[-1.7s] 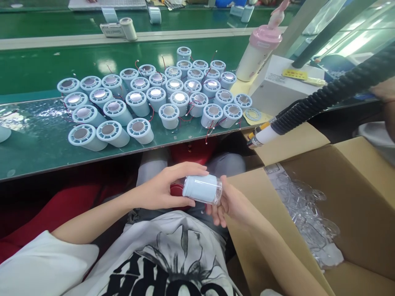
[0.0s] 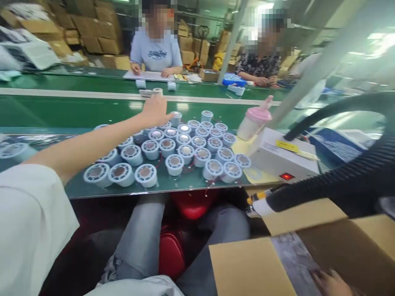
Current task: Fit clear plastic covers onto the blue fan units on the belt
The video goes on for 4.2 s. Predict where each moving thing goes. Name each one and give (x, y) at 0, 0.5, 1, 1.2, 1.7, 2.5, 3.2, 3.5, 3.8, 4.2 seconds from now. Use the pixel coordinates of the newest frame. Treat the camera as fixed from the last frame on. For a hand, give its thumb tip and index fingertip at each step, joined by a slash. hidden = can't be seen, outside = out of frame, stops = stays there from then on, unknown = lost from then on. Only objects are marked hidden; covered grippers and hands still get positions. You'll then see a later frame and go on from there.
light blue fan unit: (147, 175) (154, 192) (184, 246) (184, 250) (189, 247) (191, 262) (190, 268) (190, 268) (190, 270) (189, 264)
clear plastic cover: hidden (307, 288) (206, 242) (207, 244) (197, 260) (193, 272) (193, 277) (193, 275) (194, 276) (190, 269)
left hand: (180, 117)/(169, 119) (161, 181)/(159, 186) (194, 244)/(198, 240) (194, 247)/(197, 244) (192, 276)/(202, 231) (183, 288)/(204, 232) (180, 293)/(205, 239) (179, 292)/(205, 240) (180, 290)/(205, 249) (184, 282)/(202, 233)

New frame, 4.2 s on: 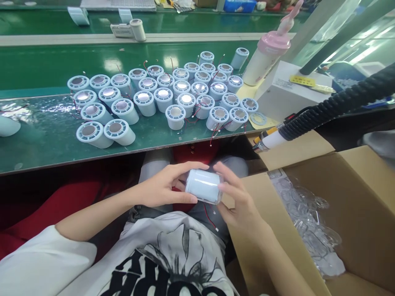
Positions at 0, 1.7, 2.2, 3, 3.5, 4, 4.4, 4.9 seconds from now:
light blue fan unit: (203, 186) (201, 52) stops
clear plastic cover: (206, 187) (200, 54) stops
light blue fan unit: (175, 117) (173, 113) (175, 156) (194, 179) (202, 179) (204, 185) (204, 185) (245, 155)
clear plastic cover: hidden hidden (249, 189) (205, 183) (207, 181) (208, 186) (208, 186) (246, 158)
left hand: (198, 202)/(209, 169) (174, 126)/(178, 109) (179, 132)/(183, 152) (199, 200)/(207, 170) (200, 190)/(206, 164) (198, 205)/(213, 167) (196, 202)/(213, 165) (247, 153)/(248, 142)

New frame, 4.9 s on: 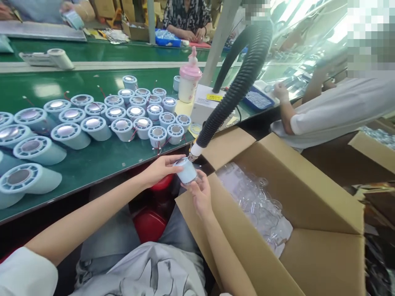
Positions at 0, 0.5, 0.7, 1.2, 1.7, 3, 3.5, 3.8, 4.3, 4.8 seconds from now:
light blue fan unit: (186, 170) (185, 168) (177, 184) (156, 218) (152, 223) (127, 201) (136, 219) (133, 219) (169, 205) (154, 202)
clear plastic cover: (188, 172) (187, 171) (180, 185) (162, 217) (156, 223) (175, 214) (169, 228) (167, 225) outside hidden
left hand: (185, 169)/(188, 157) (183, 169)/(185, 157) (170, 194)/(176, 169) (146, 246)/(164, 198) (140, 253)/(159, 200) (127, 215)/(132, 188) (130, 244)/(138, 203) (126, 243)/(136, 204) (173, 190)/(176, 195) (161, 185)/(162, 193)
right hand: (192, 180)/(195, 172) (192, 177)/(193, 170) (184, 198)/(188, 180) (170, 232)/(170, 202) (165, 212)/(167, 209) (189, 197)/(184, 214) (178, 213)/(180, 222) (173, 212)/(174, 218) outside (241, 189)/(242, 188)

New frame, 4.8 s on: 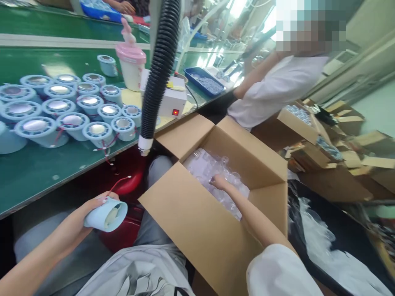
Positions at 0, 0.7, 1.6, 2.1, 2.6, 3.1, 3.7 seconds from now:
light blue fan unit: (106, 215) (81, 235) (94, 222) (89, 231) (92, 232) (92, 232) (92, 227)
clear plastic cover: hidden (120, 200) (103, 219) (99, 226) (102, 228) (101, 228) (98, 225)
left hand: (113, 194)/(118, 202) (93, 217)/(102, 216) (84, 241)/(100, 198) (77, 267)/(93, 205) (77, 268)/(91, 207) (74, 271)/(87, 211) (75, 265)/(94, 202)
right hand: (207, 173)/(208, 172) (121, 212)/(106, 202) (111, 233)/(99, 213) (96, 244)/(102, 211) (99, 221)/(111, 208) (104, 199)/(104, 231) (102, 245)/(88, 216)

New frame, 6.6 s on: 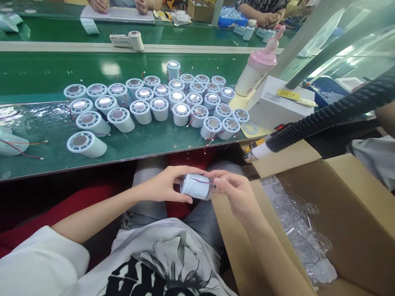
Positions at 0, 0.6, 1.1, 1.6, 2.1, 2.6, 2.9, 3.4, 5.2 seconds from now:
light blue fan unit: (196, 187) (197, 189) (198, 193) (198, 193) (199, 191) (242, 166) (238, 165) (222, 196) (188, 70)
clear plastic cover: (201, 187) (202, 190) (204, 194) (203, 195) (204, 193) (241, 170) (237, 167) (223, 197) (188, 71)
left hand: (194, 204)/(205, 173) (192, 208)/(206, 171) (189, 213)/(207, 175) (188, 212)/(206, 176) (191, 209)/(207, 169) (242, 167)/(246, 155) (237, 168)/(240, 155) (206, 211)/(227, 187) (124, 69)/(106, 75)
right hand: (214, 178)/(215, 188) (208, 206)/(209, 182) (211, 203)/(210, 181) (213, 187)/(207, 188) (217, 177)/(204, 189) (246, 167)/(232, 166) (243, 165)/(228, 165) (228, 179)/(204, 201) unknown

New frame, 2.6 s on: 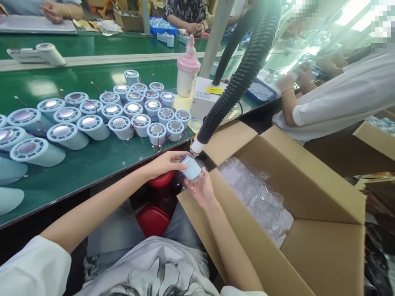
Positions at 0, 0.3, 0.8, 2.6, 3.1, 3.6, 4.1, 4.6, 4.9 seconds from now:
light blue fan unit: (190, 168) (187, 167) (164, 208) (75, 95) stops
clear plastic cover: (193, 170) (189, 169) (168, 209) (76, 96) stops
light blue fan unit: (7, 200) (7, 200) (7, 200) (7, 200) (73, 215) (149, 206) (159, 204) (161, 203) (160, 208)
clear plastic cover: hidden hidden hidden hidden hidden (165, 200) (158, 206) (158, 205) (157, 210)
left hand: (189, 168)/(195, 155) (185, 171)/(190, 156) (156, 230)/(172, 195) (18, 98)/outside (42, 205)/(62, 205) (149, 203)/(153, 199) (155, 226)/(163, 189) (150, 226)/(160, 186) (146, 238)/(158, 190)
right hand: (200, 165)/(188, 168) (197, 163)/(183, 169) (180, 185)/(161, 216) unknown

